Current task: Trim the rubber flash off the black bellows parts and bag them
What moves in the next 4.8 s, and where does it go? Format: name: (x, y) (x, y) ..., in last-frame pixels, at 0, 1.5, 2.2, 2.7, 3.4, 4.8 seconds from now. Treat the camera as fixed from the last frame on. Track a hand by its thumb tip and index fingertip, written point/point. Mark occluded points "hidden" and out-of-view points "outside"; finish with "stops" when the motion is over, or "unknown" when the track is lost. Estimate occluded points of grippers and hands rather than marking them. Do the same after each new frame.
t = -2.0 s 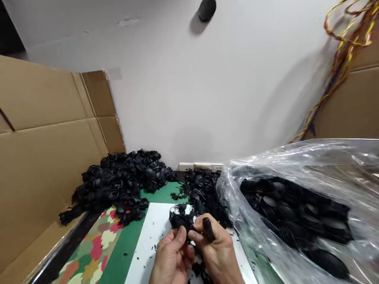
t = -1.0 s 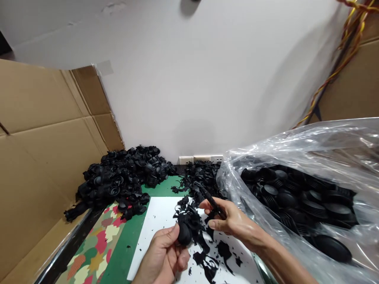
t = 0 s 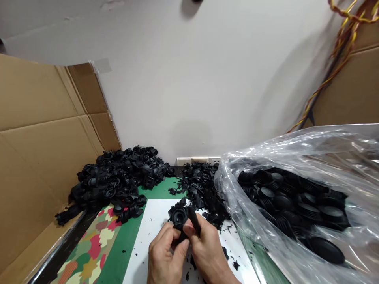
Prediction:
black-handled trimming tool: (194, 219) (195, 223) (181, 245) (206, 210) (199, 230) (212, 205)
black rubber bellows part: (179, 220) (178, 234) (183, 231) (184, 231) (183, 231) (181, 233)
left hand: (187, 235)/(186, 249) (184, 237)/(180, 246) (182, 236)/(185, 250) (184, 238)/(183, 234) (187, 242)/(179, 229) (186, 238)/(180, 225)
right hand: (184, 225)/(189, 235) (203, 228)/(199, 227) (196, 243)/(190, 241) (207, 217)/(199, 212) (188, 234)/(195, 242) (203, 206)/(203, 216)

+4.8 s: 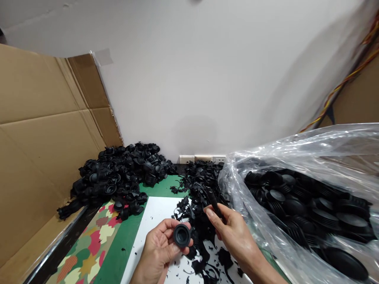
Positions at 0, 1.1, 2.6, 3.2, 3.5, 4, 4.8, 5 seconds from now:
black-handled trimming tool: (215, 206) (211, 207) (197, 219) (199, 216) (199, 215) (198, 215) (201, 216) (197, 222)
left hand: (187, 240)/(181, 226) (184, 239)/(176, 224) (187, 245)/(182, 227) (185, 240)/(178, 228) (183, 240)/(179, 228) (183, 239)/(181, 235) (184, 246)/(178, 217) (187, 241)/(182, 222)
right hand: (205, 207)/(206, 217) (203, 208)/(199, 219) (186, 226)/(190, 239) (188, 222)/(199, 237) (188, 222)/(198, 238) (187, 220)/(198, 237) (186, 221)/(193, 234) (184, 226)/(190, 238)

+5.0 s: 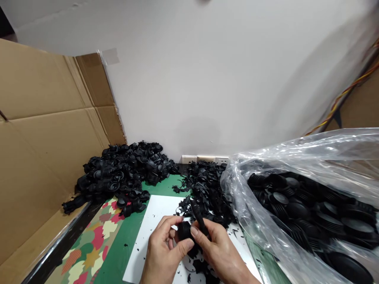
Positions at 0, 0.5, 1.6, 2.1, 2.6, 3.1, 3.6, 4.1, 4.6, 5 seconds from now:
black-handled trimming tool: (200, 220) (200, 219) (199, 216) (221, 210) (211, 221) (242, 214) (212, 215) (201, 220) (207, 222) (207, 208)
black rubber bellows part: (185, 230) (180, 228) (183, 231) (181, 234) (181, 239) (189, 241) (187, 237) (182, 226) (176, 223) (175, 221)
left hand: (189, 239)/(184, 220) (182, 232)/(176, 220) (184, 236)/(180, 223) (183, 241)/(181, 231) (186, 246)/(184, 235) (189, 253)/(187, 240) (185, 247)/(186, 232) (185, 234)/(177, 218) (180, 230)/(177, 213) (179, 226)/(179, 212)
right hand: (186, 224)/(192, 236) (187, 224)/(190, 235) (188, 221)/(190, 233) (211, 212)/(200, 213) (194, 223)/(193, 225) (213, 210)/(214, 211) (198, 214)/(198, 222) (187, 229)/(190, 233) (193, 226)/(188, 226) (205, 218)/(197, 215)

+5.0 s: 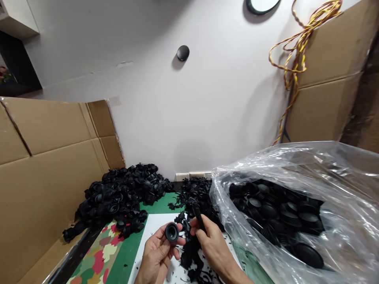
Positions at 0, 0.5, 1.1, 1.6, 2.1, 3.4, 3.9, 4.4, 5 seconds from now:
black-handled trimming tool: (199, 219) (187, 216) (236, 192) (198, 224) (207, 214) (208, 220) (198, 236) (214, 211) (191, 237)
black rubber bellows part: (172, 232) (184, 221) hidden hidden hidden hidden hidden hidden hidden
black rubber bellows part: hidden hidden hidden (172, 229) (178, 222) (181, 238) (176, 237) stops
left hand: (175, 235)/(175, 224) (180, 227)/(181, 216) (178, 242)/(188, 240) (171, 225)/(174, 223) (180, 224)/(177, 221) (186, 239)/(184, 232) (187, 241)/(183, 236) (176, 236)/(173, 229) (178, 231)/(177, 232)
right hand: (198, 228)/(191, 226) (202, 221)/(193, 216) (230, 194)/(226, 190) (201, 231)/(195, 230) (198, 222)/(195, 221) (193, 222)/(196, 223) (186, 230)/(184, 238) (199, 214)/(202, 223) (184, 238)/(181, 244)

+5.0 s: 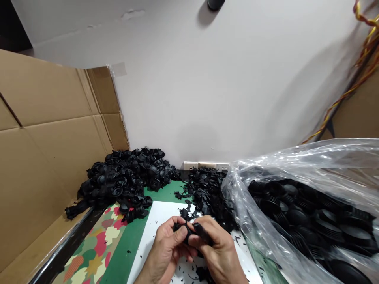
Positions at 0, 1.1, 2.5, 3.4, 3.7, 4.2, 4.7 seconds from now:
black-handled trimming tool: (202, 233) (227, 208) (212, 221) (239, 201) (220, 209) (212, 229) (223, 215)
black rubber bellows part: (183, 232) (180, 253) (184, 225) (188, 266) (181, 228) (175, 226) (175, 229)
left hand: (187, 226)/(184, 224) (180, 237)/(183, 240) (181, 218)/(183, 214) (194, 246)/(192, 254) (180, 219)/(185, 220) (173, 220)/(177, 222) (173, 222)/(179, 220)
right hand: (193, 233)/(190, 240) (217, 206)/(215, 212) (192, 224)/(190, 216) (219, 198)/(219, 210) (210, 206)/(206, 206) (199, 225)/(196, 232) (211, 212)/(202, 215)

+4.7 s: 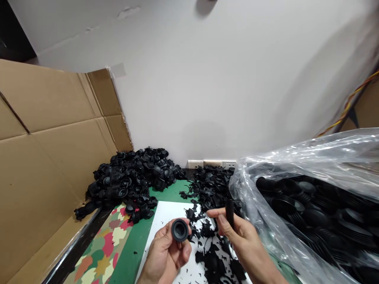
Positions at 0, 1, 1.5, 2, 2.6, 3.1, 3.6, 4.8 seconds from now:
black-handled trimming tool: (230, 215) (216, 232) (216, 232) (231, 217) (226, 231) (223, 265) (235, 219) (234, 220)
black rubber bellows part: (180, 230) (192, 237) (190, 236) (187, 237) (189, 240) (188, 241) (191, 241) (194, 247)
left hand: (178, 223)/(184, 221) (201, 246)/(193, 228) (192, 235)/(188, 228) (188, 236)/(188, 232) (189, 239)/(192, 236) (192, 241)/(194, 243) (192, 243)/(194, 239) (194, 249)/(197, 243)
right hand: (217, 213)/(208, 216) (198, 235)/(201, 245) (196, 233)/(204, 246) (214, 218)/(208, 217) (206, 234)/(203, 232) (201, 245)/(195, 246) (216, 220)/(213, 222) (215, 222)/(213, 224)

